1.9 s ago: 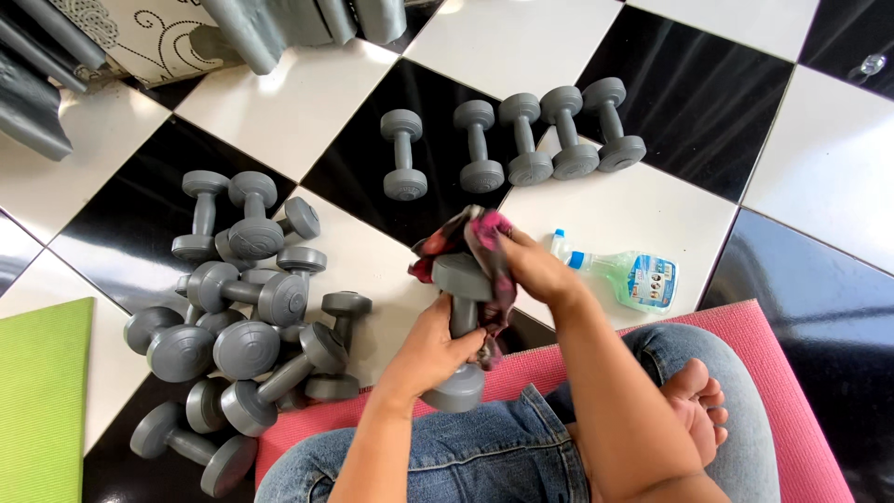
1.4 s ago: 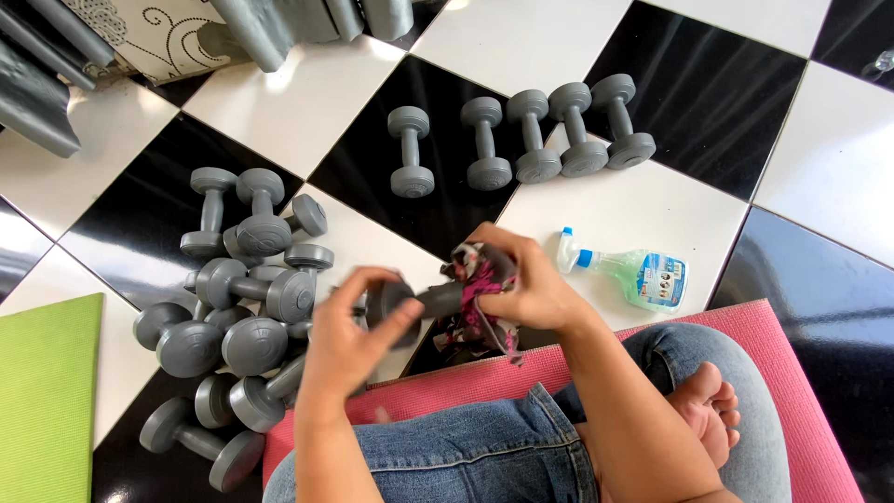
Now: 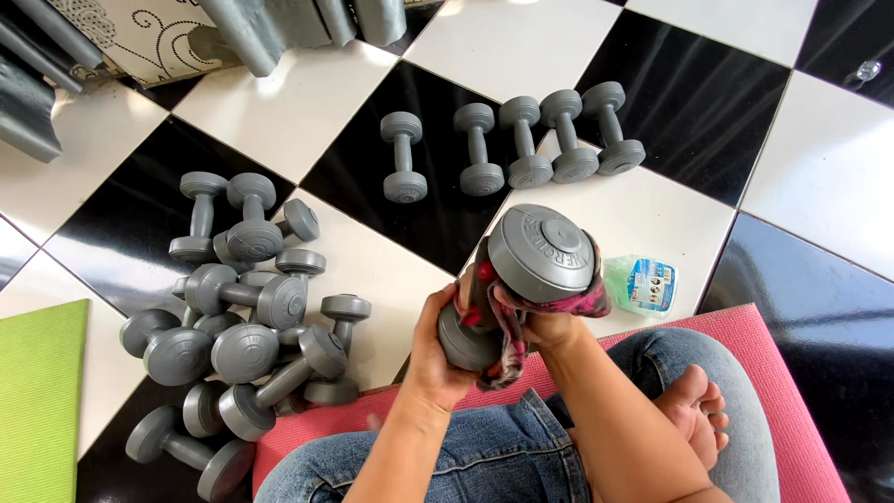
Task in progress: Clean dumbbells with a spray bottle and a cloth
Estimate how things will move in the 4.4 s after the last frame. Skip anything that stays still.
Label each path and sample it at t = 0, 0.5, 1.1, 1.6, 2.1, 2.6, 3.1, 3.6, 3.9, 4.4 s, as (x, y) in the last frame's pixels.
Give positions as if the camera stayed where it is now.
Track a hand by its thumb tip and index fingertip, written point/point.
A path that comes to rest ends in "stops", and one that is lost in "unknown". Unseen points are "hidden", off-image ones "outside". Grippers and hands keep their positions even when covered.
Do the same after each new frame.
gray dumbbell: (506, 293) (418, 279) (469, 274) (461, 242) (462, 244) (470, 234) (388, 290) (391, 299) (408, 251) (434, 141)
dark floral cloth: (517, 314) (522, 255) (515, 280) (479, 287) (472, 283) (483, 276) (436, 305) (466, 319) (495, 312) (495, 312)
left hand: (448, 291)/(475, 298) (366, 271)/(394, 275) (398, 286)/(411, 281) (415, 297)/(393, 283) (412, 288)/(389, 275) (421, 278)/(407, 266) (372, 259)/(391, 258) (376, 261)/(378, 264) (400, 207)/(399, 220) (402, 189)/(402, 155)
right hand: (532, 230)/(520, 205) (602, 225)/(502, 169) (565, 204)/(511, 199) (445, 253)/(425, 286) (413, 255)/(415, 275) (436, 260)/(441, 261) (410, 333)/(417, 324) (446, 336)/(470, 303) (404, 285)/(414, 276) (427, 164)/(434, 164)

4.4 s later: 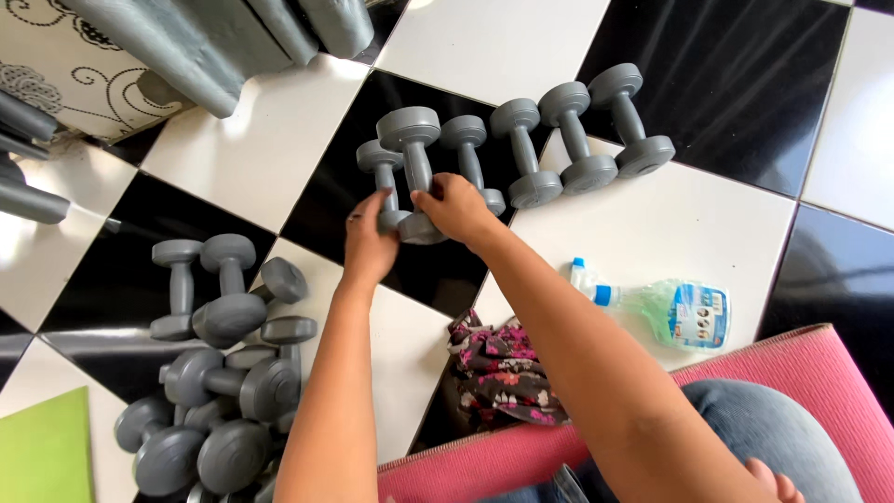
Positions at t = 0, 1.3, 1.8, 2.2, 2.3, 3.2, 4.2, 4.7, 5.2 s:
gray dumbbell: hidden hidden hidden hidden hidden (277, 474) outside outside (437, 386)
dark floral cloth: (503, 370) (503, 370) (503, 370) (503, 370) (503, 370) (503, 370) (513, 354) (457, 382) (505, 364)
left hand: (391, 229)/(385, 189) (395, 243)/(390, 222) (411, 244)/(396, 215) (424, 239)/(369, 188) (426, 235)/(364, 187) (363, 426)/(310, 384) outside outside (443, 370)/(427, 354)
right hand: (414, 196)/(424, 190) (425, 204)/(438, 199) (422, 193)/(440, 195) (453, 189)/(460, 180) (462, 194)/(467, 181) (563, 332)/(561, 318) (522, 346)/(517, 313) (463, 381)/(443, 359) (583, 303)/(578, 264)

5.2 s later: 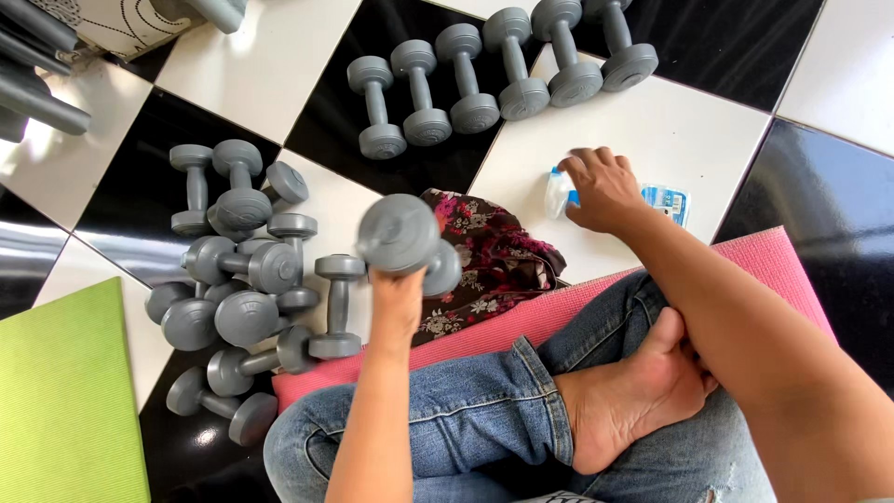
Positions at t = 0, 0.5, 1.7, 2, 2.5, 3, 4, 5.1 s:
gray dumbbell: (409, 249) (443, 252) (429, 246) (424, 239) (426, 237) (426, 236) (424, 234) (430, 241)
dark floral cloth: (486, 258) (486, 258) (486, 258) (486, 258) (502, 222) (425, 242) (426, 245) (432, 250)
spray bottle with green liquid: (640, 203) (595, 202) (651, 201) (624, 202) stops
left hand: (421, 253)/(408, 239) (457, 257)/(439, 229) (456, 257)/(429, 225) (457, 254)/(414, 219) (465, 247)/(401, 210) (464, 254)/(413, 211) (456, 250)/(422, 217) (472, 257)/(427, 217)
right hand: (561, 216)/(559, 179) (547, 208)/(542, 178) (601, 200)/(586, 164) (536, 216)/(543, 196) (577, 155)/(565, 149) (397, 219)/(402, 205) (413, 210)/(420, 199) (428, 203)/(430, 197)

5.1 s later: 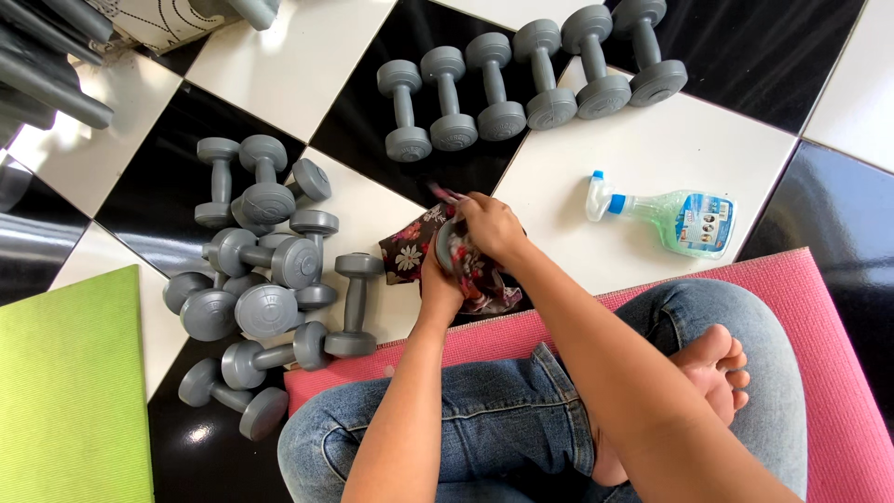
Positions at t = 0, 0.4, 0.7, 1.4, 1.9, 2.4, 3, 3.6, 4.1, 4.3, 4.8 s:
gray dumbbell: (450, 246) (446, 256) (444, 255) (440, 250) (438, 243) (439, 246) (430, 246) (432, 244) (435, 249) (429, 250) (437, 251)
dark floral cloth: (454, 254) (443, 248) (449, 245) (454, 243) (472, 236) (467, 235) (468, 237) (464, 235) stops
left hand: (492, 264)/(448, 222) (477, 257)/(453, 222) (479, 258)/(458, 226) (430, 234)/(431, 221) (415, 224)/(429, 243) (420, 220)/(428, 238) (421, 222)/(425, 239) (418, 220)/(425, 232) (418, 226)/(424, 240) (410, 225)/(420, 234) (415, 223)/(408, 240)
right hand: (451, 208)/(452, 202) (440, 220)/(437, 209) (433, 235)/(427, 217) (434, 226)/(439, 204) (466, 213)/(456, 221) (466, 207)/(458, 218) (446, 228)/(441, 222) (466, 204)/(457, 217) (456, 201)/(446, 206) (439, 220)/(428, 217) (471, 199)/(455, 215)

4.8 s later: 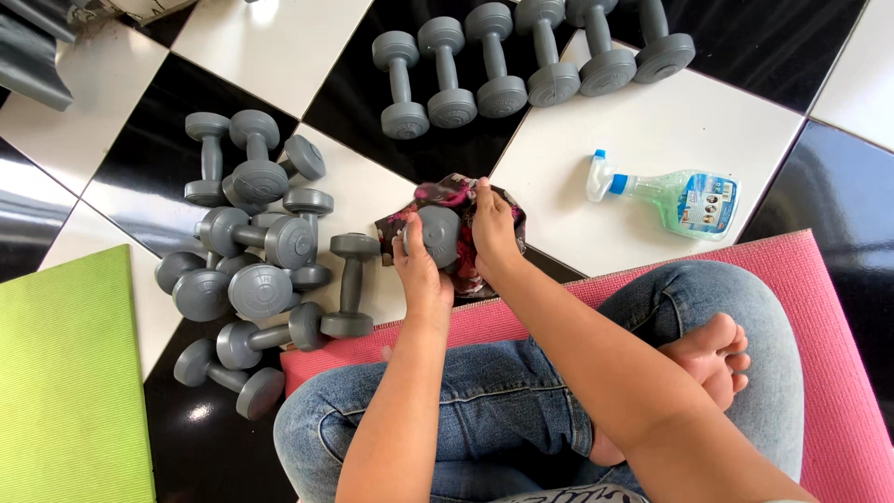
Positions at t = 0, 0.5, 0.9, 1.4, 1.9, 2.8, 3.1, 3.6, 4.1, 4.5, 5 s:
gray dumbbell: (437, 236) (437, 238) (436, 234) (434, 229) (438, 232) (440, 240) (444, 218) (436, 230) (428, 223) (431, 229) (411, 225)
dark floral cloth: (461, 224) (460, 221) (467, 222) (453, 219) (458, 230) (453, 219) (463, 245) (457, 255) (458, 249) (464, 250) (468, 224)
left hand: (415, 207)/(407, 224) (426, 211)/(426, 221) (409, 209)/(421, 213) (410, 207)/(430, 203) (418, 211)/(436, 206) (420, 226)/(430, 237) (401, 211)/(410, 237) (409, 213)/(379, 204) (400, 213)/(378, 210) (401, 213)/(382, 203) (423, 217)/(391, 204)
right hand: (473, 183)/(455, 199) (443, 189)/(435, 196) (418, 219)/(410, 205) (457, 184)/(440, 190) (457, 178)/(452, 193) (423, 231)/(449, 210) (448, 181)/(466, 186) (476, 206)/(468, 218) (467, 174)/(466, 178) (501, 172)/(483, 184) (457, 284)/(448, 219)

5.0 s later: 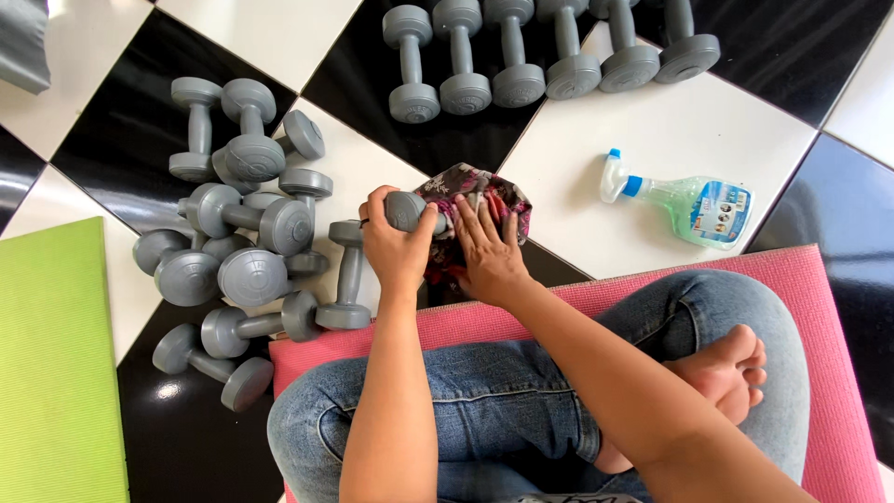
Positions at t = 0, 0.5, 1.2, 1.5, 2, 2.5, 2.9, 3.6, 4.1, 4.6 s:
gray dumbbell: (416, 215) (417, 216) (434, 223) (421, 219) (428, 219) (457, 233) (440, 215) (440, 212) (466, 225) (440, 219)
dark floral cloth: (472, 217) (474, 221) (471, 222) (478, 221) (479, 220) (479, 222) (485, 205) (484, 203) (492, 212) (495, 214)
left hand: (430, 207)/(397, 192) (438, 214)/(407, 192) (461, 226)/(427, 192) (434, 204)/(418, 203) (441, 213)/(432, 207) (475, 225)/(474, 215) (466, 211)/(435, 188) (464, 215)/(442, 192) (488, 225)/(480, 213) (457, 214)/(445, 208)
right hand: (458, 278)/(453, 210) (449, 267)/(455, 201) (455, 237)/(461, 209) (475, 284)/(460, 220) (461, 286)/(458, 223) (448, 270)/(447, 220) (467, 253)/(470, 208) (475, 283)/(472, 220) (451, 246)/(455, 212) (474, 302)/(470, 235)

